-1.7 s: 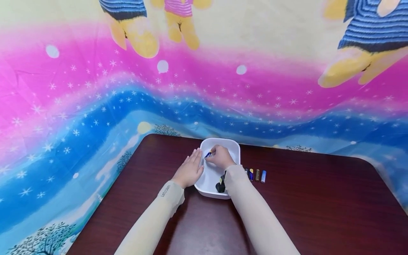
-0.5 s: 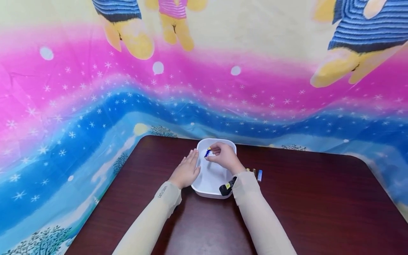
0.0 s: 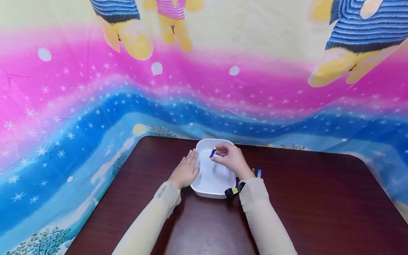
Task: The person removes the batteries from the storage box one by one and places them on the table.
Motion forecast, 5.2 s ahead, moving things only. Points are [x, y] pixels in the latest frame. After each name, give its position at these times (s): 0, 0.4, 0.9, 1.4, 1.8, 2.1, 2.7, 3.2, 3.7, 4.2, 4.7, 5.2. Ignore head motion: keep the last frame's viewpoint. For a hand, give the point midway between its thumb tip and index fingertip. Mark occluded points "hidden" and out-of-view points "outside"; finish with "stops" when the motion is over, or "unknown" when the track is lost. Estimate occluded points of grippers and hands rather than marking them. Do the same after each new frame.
dark blue battery with yellow tip: [213, 152] [219, 154] [229, 158] [238, 161] [248, 161] [258, 161] [265, 165] [266, 171] [266, 174] stops
right hand: [215, 154] [221, 156] [231, 159] [240, 162] [251, 162] [261, 162] [269, 166] [269, 171] [269, 175] stops

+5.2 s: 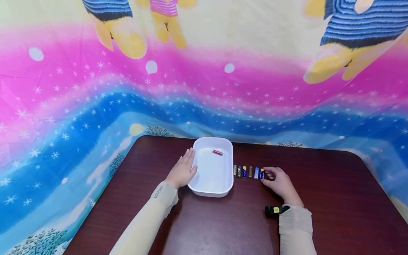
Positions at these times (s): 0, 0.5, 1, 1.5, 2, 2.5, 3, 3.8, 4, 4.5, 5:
right hand: [266, 175] [266, 175] [267, 175] [269, 172] [263, 169] [256, 167] [242, 164] [230, 149] [228, 146] [223, 144] [218, 144]

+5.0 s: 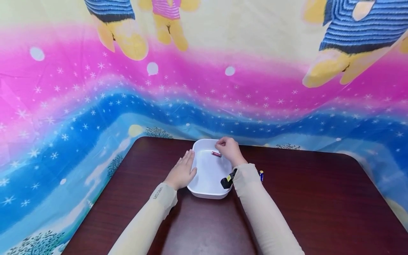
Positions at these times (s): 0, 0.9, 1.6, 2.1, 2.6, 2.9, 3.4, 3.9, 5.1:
red battery: [217, 154] [217, 154] [213, 153] [212, 155] [210, 156] [209, 156] [209, 157] [209, 156] [207, 151]
right hand: [218, 146] [215, 151] [214, 155] [212, 154] [211, 156] [210, 158] [210, 159] [209, 159] [208, 152]

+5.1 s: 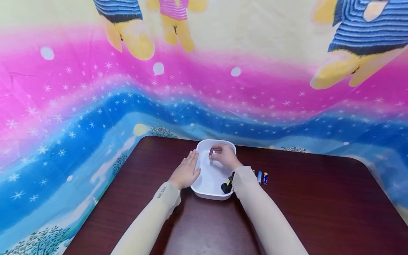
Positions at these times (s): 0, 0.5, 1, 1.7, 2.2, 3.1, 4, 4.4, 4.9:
red battery: [211, 152] [214, 150] [220, 151] [235, 157] [249, 163] [271, 168] [274, 176] [274, 178] [273, 179]
right hand: [212, 152] [216, 150] [222, 152] [237, 157] [251, 164] [273, 167] [276, 175] [276, 178] [276, 180]

